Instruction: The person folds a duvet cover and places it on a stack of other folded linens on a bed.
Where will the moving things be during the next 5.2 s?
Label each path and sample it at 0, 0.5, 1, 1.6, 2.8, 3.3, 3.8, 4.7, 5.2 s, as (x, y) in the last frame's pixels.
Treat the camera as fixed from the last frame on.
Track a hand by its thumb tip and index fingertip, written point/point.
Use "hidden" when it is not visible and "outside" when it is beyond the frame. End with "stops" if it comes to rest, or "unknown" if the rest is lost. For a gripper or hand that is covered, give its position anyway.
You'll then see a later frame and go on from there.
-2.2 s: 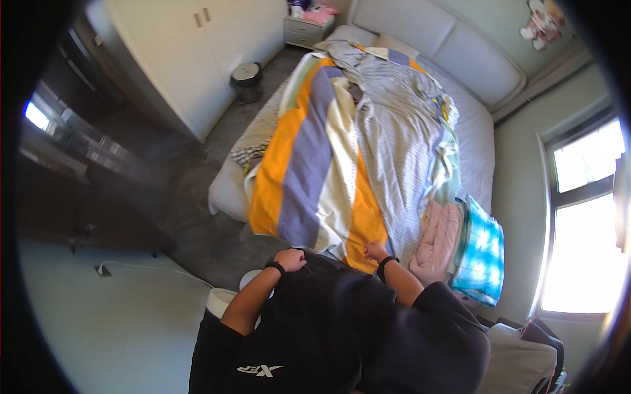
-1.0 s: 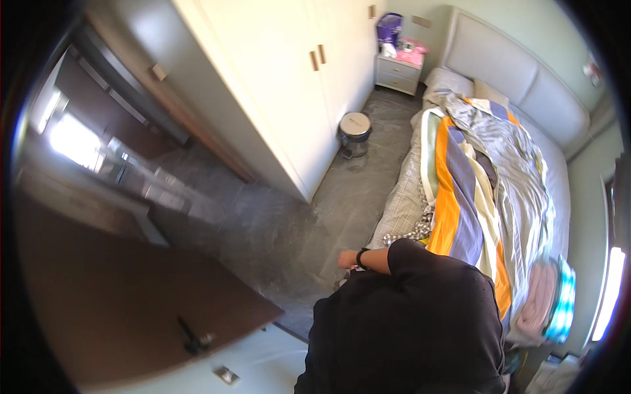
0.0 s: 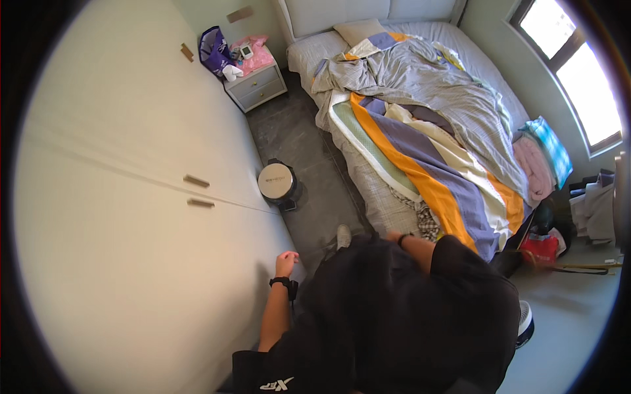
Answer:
striped duvet cover: (434, 133) (434, 133) (434, 133) (434, 133) (393, 110) (391, 91) (392, 105) (403, 114) (410, 112)
left hand: (292, 254)/(297, 256) (272, 231)/(271, 236) (269, 66)/(268, 72) (325, 68)/(324, 70) (323, 26)/(325, 27) (254, 61)/(254, 62) (328, 48)/(328, 50) (333, 31)/(332, 34) (328, 33)/(326, 43)
right hand: (384, 240)/(389, 243) (334, 143)/(335, 147) (343, 121)/(343, 126) (350, 104)/(347, 105) (365, 86)/(370, 89) (363, 35)/(369, 38) (355, 33)/(352, 39) (347, 37)/(346, 42) (328, 34)/(331, 35)

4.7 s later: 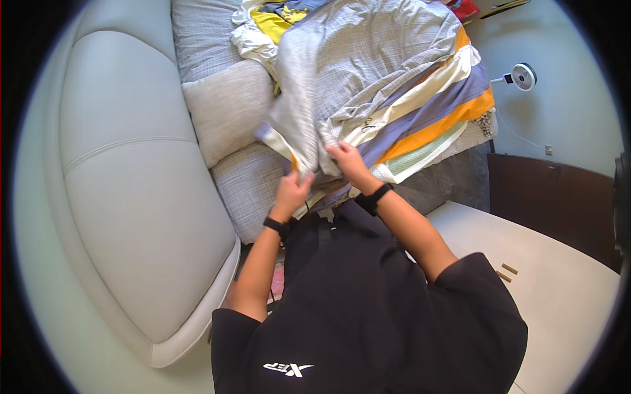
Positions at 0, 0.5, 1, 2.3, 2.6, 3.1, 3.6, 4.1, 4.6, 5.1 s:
striped duvet cover: (375, 94) (386, 88) (395, 88) (409, 79) (409, 84) (406, 90) (404, 93) (336, 69) (334, 82) (321, 96)
left hand: (310, 174)/(305, 175) (310, 184)/(325, 187) (298, 158)/(294, 165) (329, 167)/(331, 155) (325, 165)/(319, 168) (284, 213)/(287, 206) (219, 248)/(206, 262) (110, 121)/(105, 130) (175, 67)/(158, 61) (258, 209)/(241, 216)
right hand: (328, 149)/(329, 152) (327, 185)/(320, 179) (368, 181)/(361, 176) (337, 181)/(337, 167) (346, 187)/(340, 179) (337, 138)/(331, 126) (380, 90)/(377, 86) outside (362, 171)/(359, 168) (429, 231)/(428, 232)

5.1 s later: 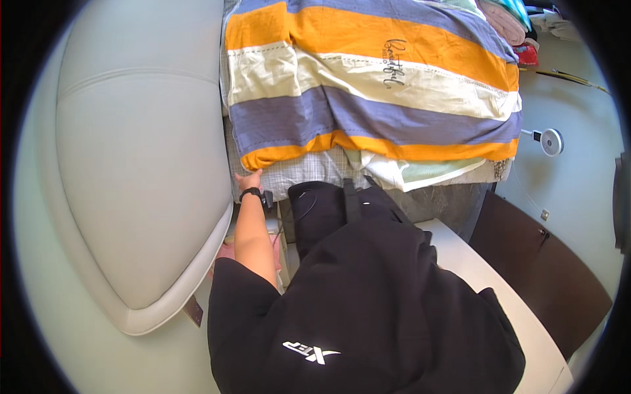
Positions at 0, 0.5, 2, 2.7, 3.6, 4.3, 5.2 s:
striped duvet cover: (365, 79) (373, 89) (457, 77) (457, 77) (457, 77) (457, 77) (468, 86)
left hand: (260, 167)/(240, 169) (227, 175)/(223, 179) (442, 161)/(439, 156) (482, 171)/(477, 166) (526, 145)/(524, 144) (501, 139)/(494, 139) (492, 51)/(490, 54)
right hand: (416, 246)/(414, 246) (409, 266)/(408, 265) (449, 232)/(444, 232) (492, 220)/(491, 220) (521, 148)/(518, 148) (518, 107)/(517, 108) (503, 58)/(498, 51)

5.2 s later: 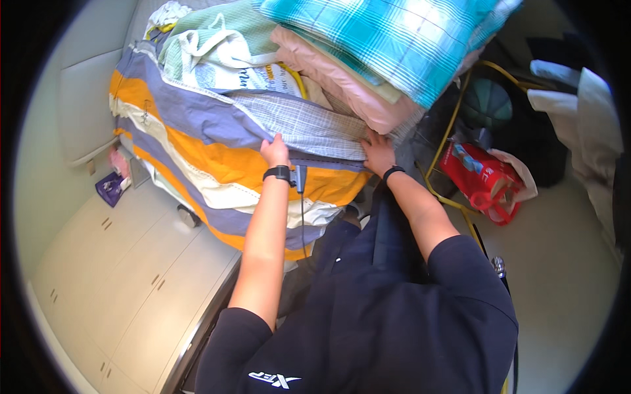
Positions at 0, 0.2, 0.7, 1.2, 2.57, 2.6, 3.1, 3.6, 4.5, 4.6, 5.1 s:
striped duvet cover: (232, 158) (232, 166) (244, 162) (248, 214) (258, 304) (265, 315) (278, 283) (212, 256) (230, 254) (218, 245) (230, 245)
left hand: (278, 131)/(276, 133) (323, 129)/(328, 130) (365, 214)/(358, 209) (314, 263)/(308, 258) outside/(277, 392) outside outside (285, 373)/(273, 376) (304, 384)/(297, 391) (321, 377)/(315, 385) (312, 315)/(300, 311)
right hand: (368, 158)/(365, 140) (378, 150)/(378, 138) (384, 159)/(384, 151) (352, 302)/(328, 287) unknown

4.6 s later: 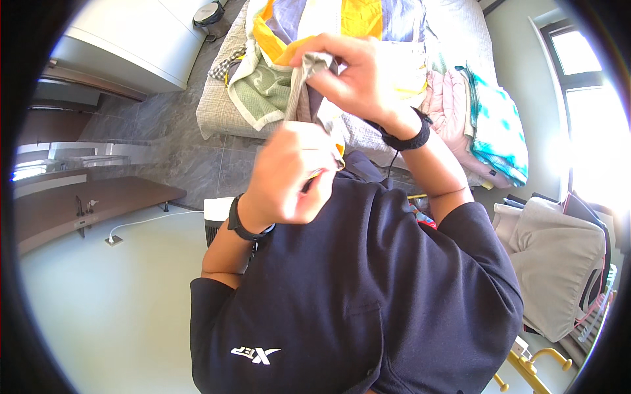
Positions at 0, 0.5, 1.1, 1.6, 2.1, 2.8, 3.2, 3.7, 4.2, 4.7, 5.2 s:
striped duvet cover: (345, 25) (318, 39) (350, 55) (356, 55) (358, 50) (341, 30) hidden (362, 12) (357, 69) (387, 32) (387, 32)
left hand: (324, 164)/(330, 153) (312, 131)/(316, 112) (299, 194)/(296, 186) (274, 176)/(271, 165) (289, 188)/(285, 176) (290, 129)/(288, 127) unknown
right hand: (308, 68)/(298, 57) (375, 24)/(361, 19) (454, 39)/(445, 30) (472, 55)/(467, 48) (449, 87)/(455, 96) (376, 150)/(381, 153) unknown

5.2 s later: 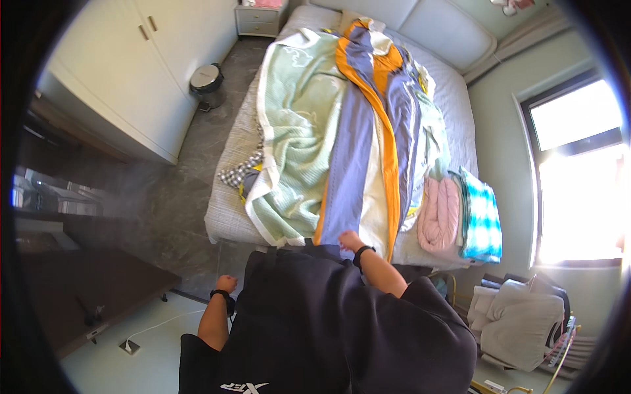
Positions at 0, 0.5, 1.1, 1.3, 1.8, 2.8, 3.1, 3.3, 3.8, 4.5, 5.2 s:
striped duvet cover: (373, 138) (373, 138) (373, 138) (373, 138) (373, 138) (373, 138) (373, 138) (373, 138) (373, 138) (362, 131) (357, 123)
left hand: (237, 278)/(236, 283) (197, 280)/(199, 282) (46, 249)/(44, 246) (67, 185)/(68, 180) (158, 96)/(162, 94) outside outside outside outside (358, 36)/(363, 36) (340, 20)/(344, 20)
right hand: (338, 237)/(339, 240) (273, 216)/(277, 215) (237, 234)/(241, 241) (233, 242)/(238, 245) (225, 178)/(231, 182) (253, 83)/(255, 90) (271, 71)/(271, 76) (282, 56)/(284, 61) (284, 40)/(281, 45) (238, 26)/(236, 24) (345, 30)/(347, 31)

